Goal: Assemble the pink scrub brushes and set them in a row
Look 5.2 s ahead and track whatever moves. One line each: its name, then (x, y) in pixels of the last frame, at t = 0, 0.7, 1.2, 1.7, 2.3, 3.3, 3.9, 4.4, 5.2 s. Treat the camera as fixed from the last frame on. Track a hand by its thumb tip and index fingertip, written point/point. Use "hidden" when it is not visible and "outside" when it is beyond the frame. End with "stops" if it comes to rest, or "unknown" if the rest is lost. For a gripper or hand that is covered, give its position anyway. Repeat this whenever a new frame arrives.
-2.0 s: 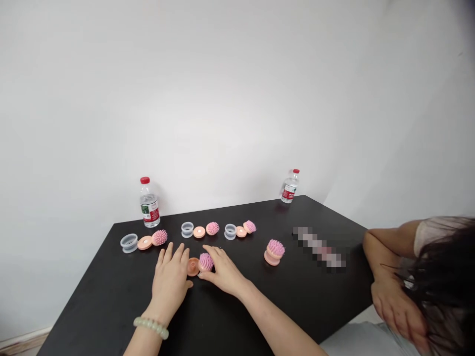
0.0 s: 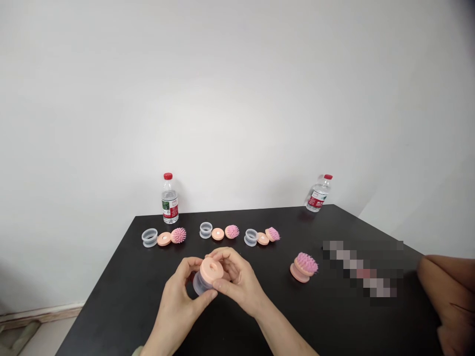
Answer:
clear plastic brush body: (203, 282) (211, 305) (210, 294) (210, 291) (210, 290) (202, 268) (207, 273) (205, 276) (203, 276)
peach round brush cap: (212, 269) (223, 294) (222, 283) (222, 281) (220, 280) (193, 272) (200, 276) (198, 277) (196, 279)
left hand: (211, 287)/(207, 267) (216, 281)/(218, 296) (228, 307)/(213, 293) (227, 301)/(214, 284) (220, 294)/(217, 283) (197, 261)/(204, 265) (206, 266)/(210, 269) (206, 265)/(209, 273) (215, 282)/(210, 268)
right hand: (212, 284)/(213, 263) (225, 303)/(208, 283) (221, 296)/(226, 292) (214, 300)/(212, 273) (217, 302)/(217, 283) (224, 272)/(221, 260) (221, 274)/(220, 256) (217, 287)/(214, 263) (216, 292)/(214, 254)

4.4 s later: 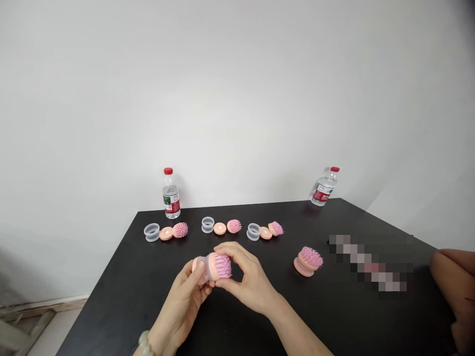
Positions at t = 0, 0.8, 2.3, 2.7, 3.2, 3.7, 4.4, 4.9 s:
clear plastic brush body: (205, 269) (203, 269) (207, 276) (208, 276) (204, 272) (207, 275) (238, 267) (285, 265)
peach round brush cap: (197, 270) (196, 272) (198, 277) (199, 278) (196, 276) (200, 278) (233, 273) (283, 271)
pink bristle brush head: (220, 266) (219, 264) (225, 275) (224, 275) (220, 267) (224, 270) (243, 260) (286, 258)
left hand: (206, 258)/(209, 266) (215, 275)/(210, 262) (216, 274)/(218, 270) (220, 285)/(216, 266) (217, 279)/(211, 262) (221, 284)/(213, 264) (225, 285)/(211, 256) (222, 281)/(211, 256)
right hand: (217, 281)/(214, 256) (216, 285)/(214, 247) (231, 277)/(217, 281) (217, 290)/(216, 270) (219, 291)/(215, 247) (216, 290)/(213, 254) (240, 270)/(236, 252) (290, 269)/(276, 256)

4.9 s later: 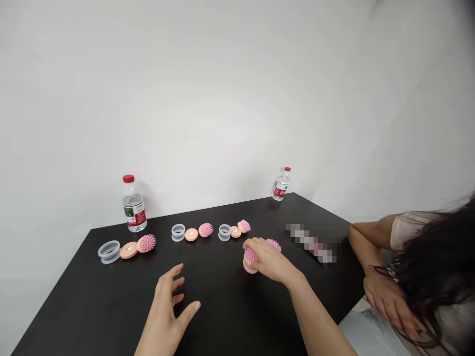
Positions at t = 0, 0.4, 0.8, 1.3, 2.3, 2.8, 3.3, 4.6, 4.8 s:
clear plastic brush body: (224, 232) (224, 232) (224, 232) (224, 232) (184, 277) (181, 295) (180, 296) (178, 307) (180, 304)
peach round brush cap: (235, 231) (235, 231) (235, 231) (235, 223) (193, 266) (191, 286) (192, 287) (192, 297) (192, 294)
left hand: (191, 292)/(180, 268) (191, 289)/(181, 267) (191, 292)/(182, 268) (191, 297)/(185, 270) (186, 288)/(178, 266) (196, 298)/(187, 286) (192, 291)/(192, 286) (191, 298)/(192, 295) (192, 297)/(193, 294)
right hand: (255, 263)/(244, 254) (250, 255)/(241, 236) (231, 229)/(231, 223) (231, 225)/(230, 219) (191, 280)/(187, 260) (184, 316)/(183, 282) (192, 300)/(181, 272) (191, 319)/(179, 296) (189, 321)/(183, 284)

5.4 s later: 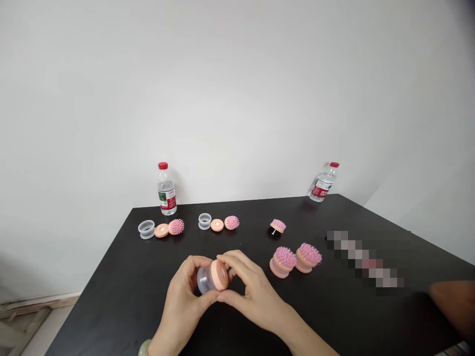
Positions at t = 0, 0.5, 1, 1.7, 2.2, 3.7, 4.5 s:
peach round brush cap: (219, 275) (218, 277) (219, 279) (205, 274) (201, 279) (199, 283) (199, 283)
pink bristle brush head: (278, 226) (278, 226) (278, 226) (273, 223) (271, 221) (226, 287) (222, 282)
left hand: (226, 288)/(215, 269) (224, 285)/(214, 262) (215, 289)/(218, 263) (215, 277)/(208, 261) (210, 264)/(211, 262) (219, 277)/(218, 278) (218, 279)/(219, 275)
right hand: (213, 296)/(214, 265) (213, 295)/(212, 265) (219, 295)/(220, 287) (264, 222)/(266, 214) (262, 221)/(263, 215) (210, 311)/(217, 274) (222, 309)/(220, 251)

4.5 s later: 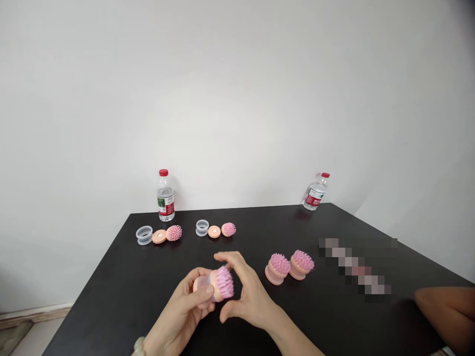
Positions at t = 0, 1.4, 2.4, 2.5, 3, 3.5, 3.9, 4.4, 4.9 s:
left hand: (217, 283)/(217, 280) (214, 279)/(214, 271) (215, 279)/(213, 271) (215, 281)/(213, 273) (217, 282)/(214, 275) (218, 284)/(214, 276) (219, 285)/(213, 276) (217, 279)/(216, 280) (221, 288)/(214, 281)
right hand: (220, 312)/(218, 256) (215, 298)/(218, 255) (217, 305)/(215, 256) (217, 300)/(215, 258) (214, 308)/(215, 258) (214, 311)/(211, 263) (213, 315)/(213, 260) (214, 311)/(212, 263) (216, 304)/(217, 277)

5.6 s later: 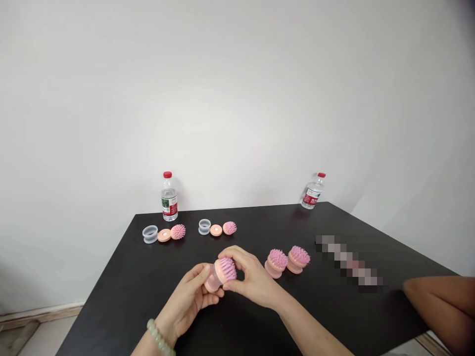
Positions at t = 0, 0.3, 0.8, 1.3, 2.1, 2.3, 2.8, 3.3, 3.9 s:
clear plastic brush body: (213, 277) (214, 274) (258, 221) (254, 264) (248, 268) stops
peach round brush cap: (207, 280) (206, 276) (255, 225) (252, 269) (246, 274) (246, 274) (246, 274) (246, 274) hidden
pink bristle brush head: (226, 270) (226, 270) (259, 215) (255, 253) (248, 257) stops
clear plastic brush body: (204, 226) (204, 226) (204, 226) (204, 226) (204, 226) (204, 226) (204, 226) (191, 236) (199, 263)
pink bristle brush head: (229, 227) (229, 227) (229, 227) (229, 227) (229, 227) (227, 227) (212, 224) (196, 246) (220, 260)
left hand: (213, 262)/(220, 272) (217, 266)/(218, 266) (210, 262)/(205, 258) (212, 264)/(206, 260) (212, 266)/(208, 261) (211, 265)/(207, 260) (211, 267)/(205, 259) (188, 251)/(181, 246) (196, 253)/(197, 253)
right hand: (226, 285)/(218, 262) (225, 287)/(220, 266) (252, 218)/(253, 212) (259, 262)/(251, 251) (229, 237)/(227, 225) (222, 230)/(222, 224) (208, 228)/(207, 222) (192, 258)/(185, 246) (215, 275)/(213, 254)

